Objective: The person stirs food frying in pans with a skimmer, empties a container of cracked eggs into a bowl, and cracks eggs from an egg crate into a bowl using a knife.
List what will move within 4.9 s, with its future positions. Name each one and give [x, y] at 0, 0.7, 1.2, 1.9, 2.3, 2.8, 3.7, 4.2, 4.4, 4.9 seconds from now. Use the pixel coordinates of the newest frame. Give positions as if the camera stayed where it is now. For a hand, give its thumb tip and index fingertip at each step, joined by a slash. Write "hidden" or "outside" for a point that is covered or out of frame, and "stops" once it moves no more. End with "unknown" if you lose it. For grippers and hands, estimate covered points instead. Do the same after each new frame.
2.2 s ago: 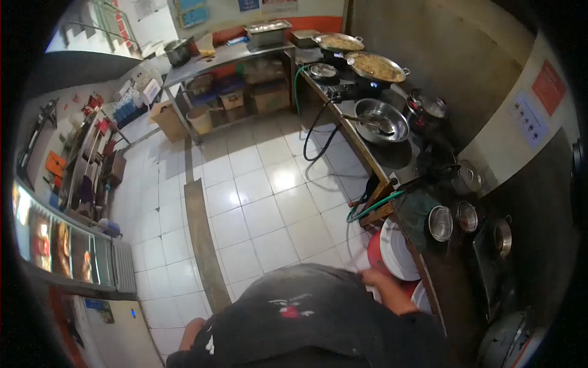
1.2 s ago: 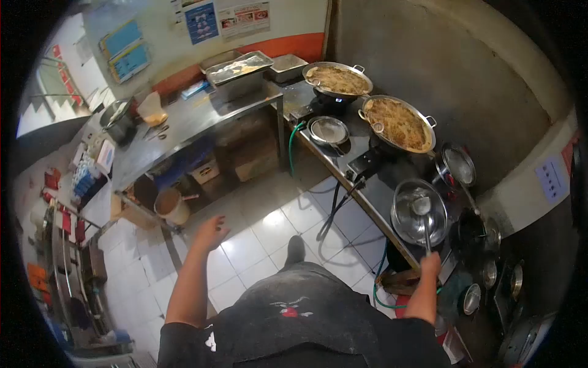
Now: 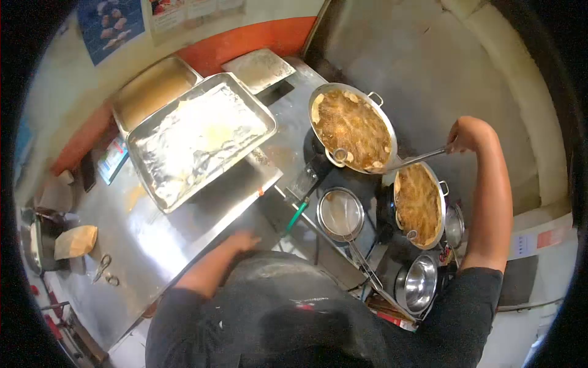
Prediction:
long-handled metal skimmer: [413, 160] [369, 171] [371, 162] [382, 173] [392, 176] [434, 189] [438, 246] [420, 241] [425, 243] [441, 239]
left hand: [262, 238]/[255, 232] [291, 201]/[284, 204] [292, 203]/[282, 202] [292, 203]/[282, 200] [292, 203]/[281, 200] [279, 227]/[267, 215] [229, 291]/[218, 287] [264, 296]/[252, 286] [263, 296]/[251, 284] [278, 292]/[268, 278]
right hand: [455, 151]/[451, 148] [383, 188]/[384, 183] [382, 180]/[385, 171] [403, 201]/[405, 188] [425, 201]/[427, 190] [475, 224]/[474, 209] [465, 268]/[464, 262] [437, 267]/[441, 258] [443, 273]/[448, 264] [468, 265]/[467, 265]

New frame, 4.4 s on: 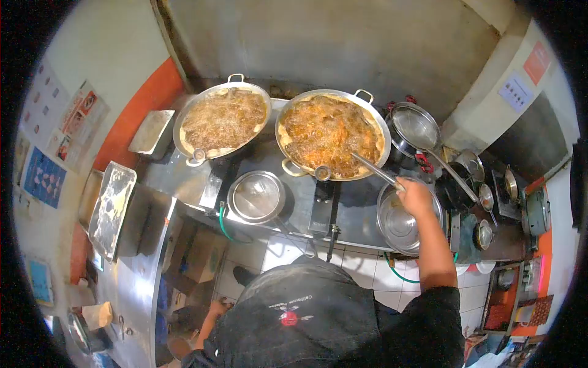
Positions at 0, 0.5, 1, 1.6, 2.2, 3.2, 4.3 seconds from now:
long-handled metal skimmer: [374, 168] [385, 152] [382, 142] [417, 149] [433, 234] [407, 241] [408, 251]
left hand: [234, 303]/[224, 297] [241, 295]/[232, 286] [283, 269]/[277, 260] [314, 244]/[304, 240] [321, 238]/[311, 242] [215, 220]/[213, 224] [211, 258]/[205, 259]
right hand: [399, 192]/[399, 177] [419, 163]/[421, 163] [421, 141]/[423, 143] [452, 153]/[458, 158] [438, 282]/[446, 270] [407, 279]/[418, 269] outside

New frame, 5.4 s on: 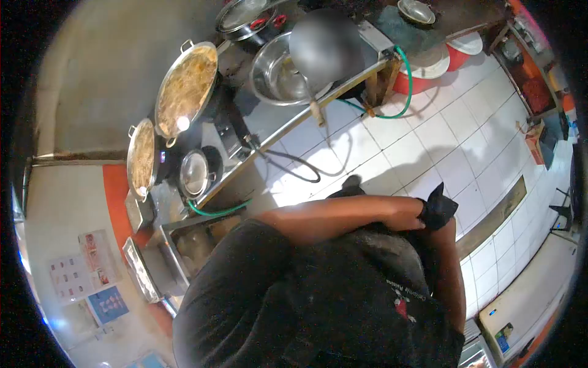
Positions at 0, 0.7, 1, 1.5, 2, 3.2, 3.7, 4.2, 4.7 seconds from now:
left hand: [421, 228]/[421, 224] [500, 83]/[493, 70] [501, 92]/[495, 86] [482, 68]/[479, 71] unknown
right hand: [421, 215]/[426, 205] [480, 237]/[476, 243] [498, 215]/[494, 222] [556, 149]/[555, 153] [566, 119]/[564, 121] unknown

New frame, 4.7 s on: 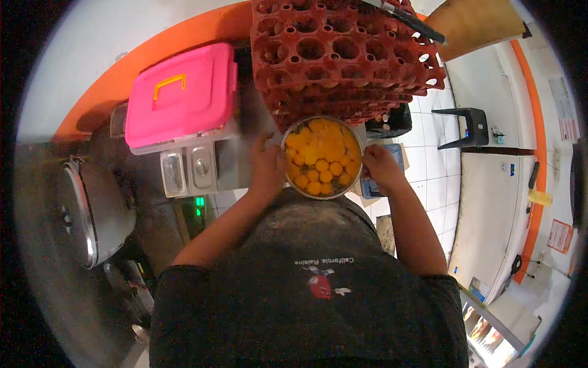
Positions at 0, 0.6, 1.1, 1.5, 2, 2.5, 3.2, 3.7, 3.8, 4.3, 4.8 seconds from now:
steel mixing bowl: [322, 157] [325, 164] [327, 187] [325, 189] [326, 185] [328, 186] [329, 191] [328, 186] [329, 184] [333, 178] [326, 163]
left hand: [280, 157]/[279, 152] [278, 165]/[277, 164] [279, 186]/[281, 179] [277, 187]/[280, 181] [279, 181]/[281, 177] [281, 182]/[283, 180] [281, 183]/[282, 185] [280, 179]/[281, 186] [280, 177]/[279, 184] [284, 177]/[282, 175] [281, 160]/[279, 167]
right hand: [360, 157]/[360, 158] [366, 166]/[364, 163] [370, 182]/[369, 184] [369, 185]/[368, 184] [370, 179]/[368, 182] [372, 183]/[366, 177] [371, 183]/[373, 178] [371, 178]/[367, 169] [372, 176]/[366, 168] [371, 145]/[365, 152] [365, 152]/[363, 147]

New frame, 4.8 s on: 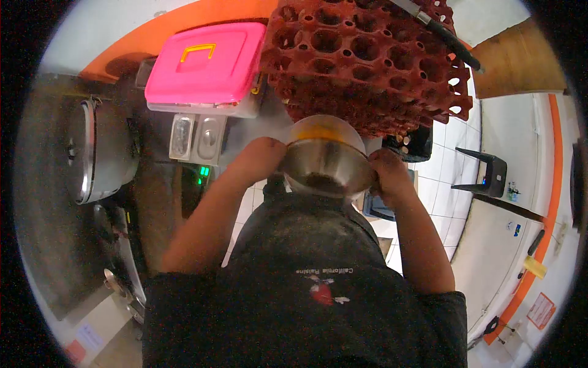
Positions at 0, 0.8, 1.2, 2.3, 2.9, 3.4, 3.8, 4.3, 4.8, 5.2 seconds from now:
large black-handled knife: [413, 10] [413, 10] [413, 10] [413, 10] outside hidden [222, 244] [310, 240] [339, 236] [370, 244]
red plastic egg tray: [369, 39] [369, 39] [369, 39] [369, 39] [374, 2] outside [175, 233] [245, 230] [307, 167] hidden
left hand: [280, 151]/[278, 158] [259, 156]/[247, 150] [202, 205]/[200, 198] [284, 80]/[276, 17] [316, 39]/outside [157, 196]/[64, 169] [166, 291]/[150, 271] [233, 256]/[228, 246] [284, 175]/[274, 166] [269, 235]/[267, 223]
right hand: [370, 167]/[370, 161] [396, 184]/[407, 177] [343, 270]/[349, 275] [417, 221]/[433, 210] [459, 22]/[463, 8] [531, 139]/[534, 101] [231, 276]/[233, 259] [317, 251]/[322, 245] [350, 252]/[354, 248] [375, 262]/[378, 257]

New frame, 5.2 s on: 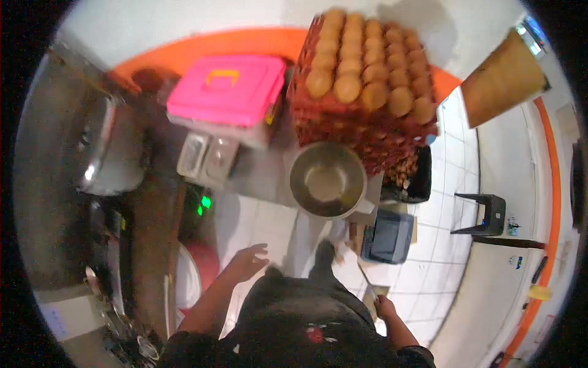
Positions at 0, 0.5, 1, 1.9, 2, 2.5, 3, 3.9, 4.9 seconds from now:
large black-handled knife: [368, 283] [425, 280] [387, 221] [339, 144] [330, 157] [359, 156] [326, 144] [327, 133] [501, 161]
brown egg: [319, 83] [326, 85] [328, 106] [323, 176] [317, 164] [310, 177] [315, 185] [329, 171] hidden
left hand: [266, 259]/[265, 248] [314, 92]/[330, 58] [305, 112]/[312, 75] [311, 183]/[320, 165] [312, 170]/[318, 154] [328, 181]/[323, 165] [331, 198]/[326, 184] [326, 182]/[330, 158] [369, 95]/[378, 69]
right hand: [373, 301]/[376, 296] [408, 290]/[407, 291] [355, 257]/[363, 252] [332, 210]/[347, 191] [342, 220]/[350, 201] [375, 217]/[380, 191] [339, 204]/[346, 171] [347, 186]/[350, 159] [477, 183]/[482, 175]

